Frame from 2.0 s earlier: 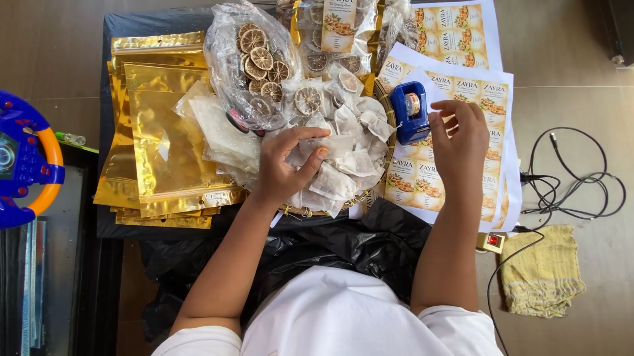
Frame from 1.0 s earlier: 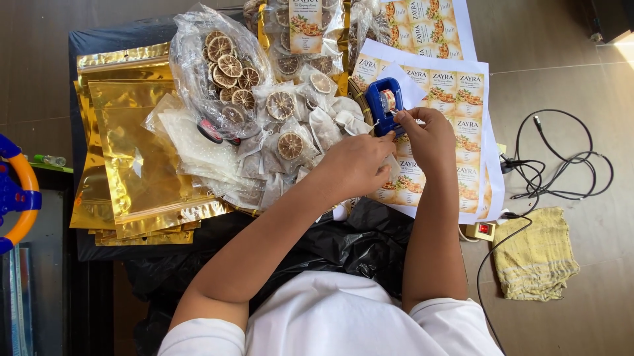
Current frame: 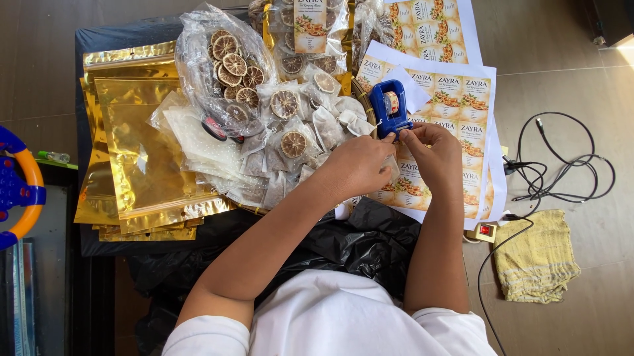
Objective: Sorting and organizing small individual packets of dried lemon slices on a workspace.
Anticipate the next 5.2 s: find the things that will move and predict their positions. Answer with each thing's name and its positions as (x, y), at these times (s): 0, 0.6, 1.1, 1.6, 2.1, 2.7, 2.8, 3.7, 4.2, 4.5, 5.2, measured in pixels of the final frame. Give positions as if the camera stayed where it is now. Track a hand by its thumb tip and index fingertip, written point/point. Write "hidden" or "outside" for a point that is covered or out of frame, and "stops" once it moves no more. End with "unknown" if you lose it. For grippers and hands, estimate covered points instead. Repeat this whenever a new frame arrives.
clear packet with dried lemon slice: (391, 166) (390, 168) (378, 158) (289, 139) (295, 143) (293, 141) (291, 142) (295, 144) (298, 144) (298, 144) (292, 143)
left hand: (385, 168)/(391, 154) (386, 167)/(390, 153) (375, 159)/(383, 143) (273, 137)/(276, 122) (294, 153)/(292, 131) (287, 148)/(287, 126) (289, 148)/(289, 126) (284, 150)/(291, 128) (286, 154)/(293, 131) (284, 155)/(294, 134) (275, 154)/(281, 128)
right hand: (404, 130)/(404, 140) (402, 133)/(405, 137) (401, 127)/(407, 128) (305, 161)/(321, 134) (305, 153)/(323, 131) (299, 155)/(298, 154) (298, 155)/(296, 155) (294, 157)/(296, 162) (296, 152)/(297, 159) (294, 156)/(298, 164) (291, 151)/(305, 164)

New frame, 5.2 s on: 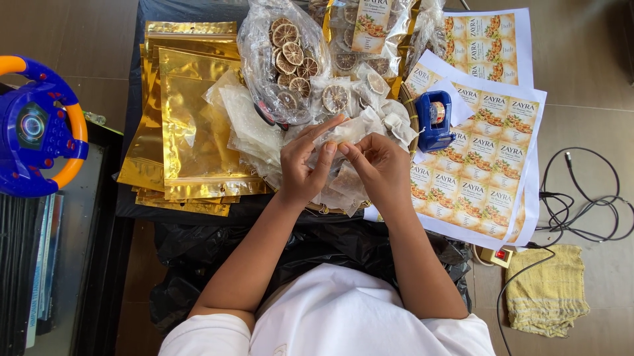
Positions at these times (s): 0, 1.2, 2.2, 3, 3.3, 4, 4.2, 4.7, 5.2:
clear packet with dried lemon slice: (346, 134) (345, 134) (360, 143) (362, 142) (358, 139) (356, 140) (356, 140) (356, 139) (360, 143)
left hand: (331, 142)/(340, 118) (331, 133)/(338, 123) (349, 151)/(342, 138) (356, 155)/(349, 138) (343, 143)/(344, 134) (339, 138)/(336, 146) (342, 138)/(338, 146) (348, 146)/(339, 138) (358, 149)/(354, 134)
right hand: (341, 142)/(351, 158) (371, 143)/(377, 133) (371, 137)/(378, 147) (375, 134)/(379, 144) (369, 137)/(373, 147) (366, 139)/(372, 149) (365, 138)/(372, 149) (365, 139)/(373, 150) (357, 144)/(363, 142)

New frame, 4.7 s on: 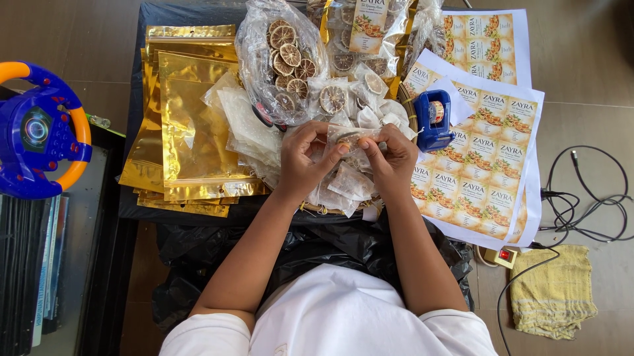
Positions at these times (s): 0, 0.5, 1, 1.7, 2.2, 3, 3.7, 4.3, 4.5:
clear packet with dried lemon slice: (353, 138) (356, 142) (356, 140) (355, 140) (352, 139) (349, 137) (349, 136) (422, 77) (393, 67)
left hand: (344, 145)/(336, 137) (354, 148)/(350, 133) (353, 144)/(350, 134) (351, 149)/(346, 122) (349, 144)/(344, 119) (342, 143)/(335, 116) (335, 140)/(331, 124) (306, 126)/(314, 108) (322, 139)/(326, 106)
right hand: (362, 139)/(371, 149) (354, 143)/(360, 141) (354, 143)/(361, 141) (357, 141)/(360, 136) (356, 142)/(362, 149) (358, 142)/(362, 144) (359, 141)/(365, 145) (431, 98)/(425, 99) (410, 76)/(408, 78)

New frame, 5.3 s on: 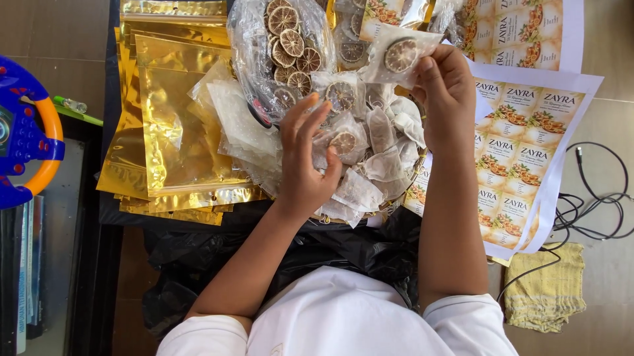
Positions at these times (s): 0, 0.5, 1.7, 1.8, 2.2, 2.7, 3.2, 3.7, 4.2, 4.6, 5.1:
clear packet with dried lemon slice: (400, 55) (389, 66) (366, 61) stops
clear packet with dried lemon slice: (343, 141) (312, 127) hidden hidden hidden hidden hidden hidden hidden hidden hidden
clear dotted plastic sachet: hidden hidden hidden hidden (242, 127) (269, 122) (269, 129) (318, 166) (339, 131) (338, 132) (346, 108)
left hand: (330, 143)/(326, 106) (297, 137)/(282, 120) (287, 202)/(225, 171) (292, 204)/(244, 180) (215, 178)/(157, 137) (217, 167)/(176, 129) (177, 100)/(199, 74) (170, 93)/(187, 63) (225, 114)/(225, 76) (257, 121)/(238, 78) (328, 118)/(327, 116)
right hand: (424, 60)/(421, 66) (415, 68)/(414, 63) (263, 154)/(261, 131) (263, 145)/(265, 128) (266, 125)/(274, 119) (290, 114)/(294, 113) (292, 136)/(284, 135) (352, 159)/(344, 147) (381, 130)/(381, 119) (380, 131)/(378, 120) (386, 129)/(401, 114)

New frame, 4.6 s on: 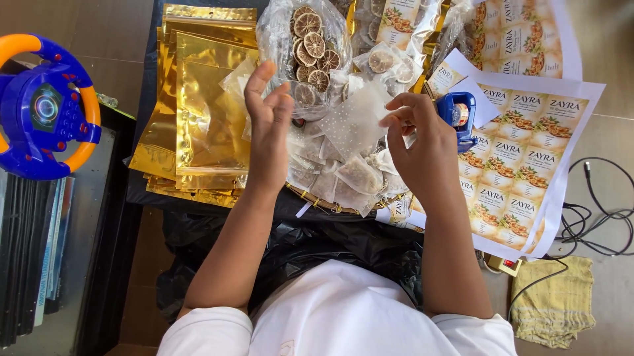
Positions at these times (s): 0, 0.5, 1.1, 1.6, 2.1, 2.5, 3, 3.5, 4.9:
clear dotted plastic sachet: (355, 119) (363, 98) (336, 112) (346, 109) (350, 128) (353, 134) (362, 141) stops
white tea bag: (359, 176) (359, 176) (359, 176) (371, 154) (412, 119) (389, 125) (388, 123) (387, 127) (371, 124)
left hand: (285, 100)/(269, 67) (346, 105)/(345, 105) (338, 111)/(334, 114) (348, 113)/(341, 126) (334, 113)/(335, 124) (368, 133)/(362, 106) (379, 140)/(375, 127) (379, 141)/(376, 128) (371, 132)/(362, 136)
right hand: (393, 119)/(392, 108) (399, 117)/(413, 102) (367, 186)/(366, 157) (377, 165)/(376, 142) (411, 120)/(422, 108) (386, 131)/(395, 103) (380, 135)/(390, 123) (388, 132)/(390, 133) (371, 136)/(377, 134)

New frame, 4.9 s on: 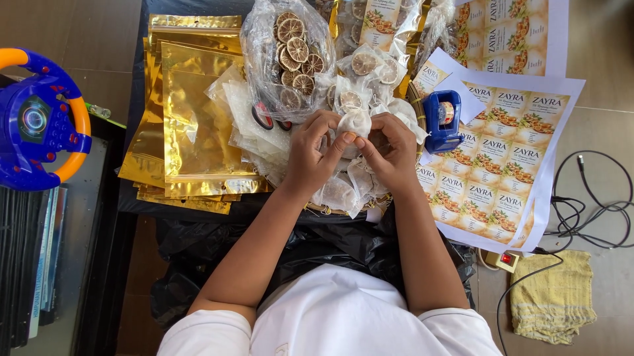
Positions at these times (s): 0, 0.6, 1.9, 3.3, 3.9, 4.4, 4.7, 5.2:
clear dotted plastic sachet: (342, 138) (341, 141) (333, 128) (332, 131) (334, 132) (340, 134) stops
white tea bag: (355, 124) (355, 131) (394, 136) (378, 118) (355, 123) (344, 132) stops
left hand: (353, 131)/(345, 135) (350, 128)/(348, 129) (338, 121)/(324, 107) (346, 130)/(333, 95) (354, 136)/(337, 94) (355, 137)/(339, 90) (358, 138)/(343, 91) (357, 139)/(344, 94)
right hand: (355, 136)/(361, 133) (354, 139)/(360, 142) (395, 143)/(412, 129) (379, 125)/(401, 116) (364, 127)/(380, 119) (371, 125)/(369, 125) (366, 126)/(367, 123) (370, 134)/(360, 127)

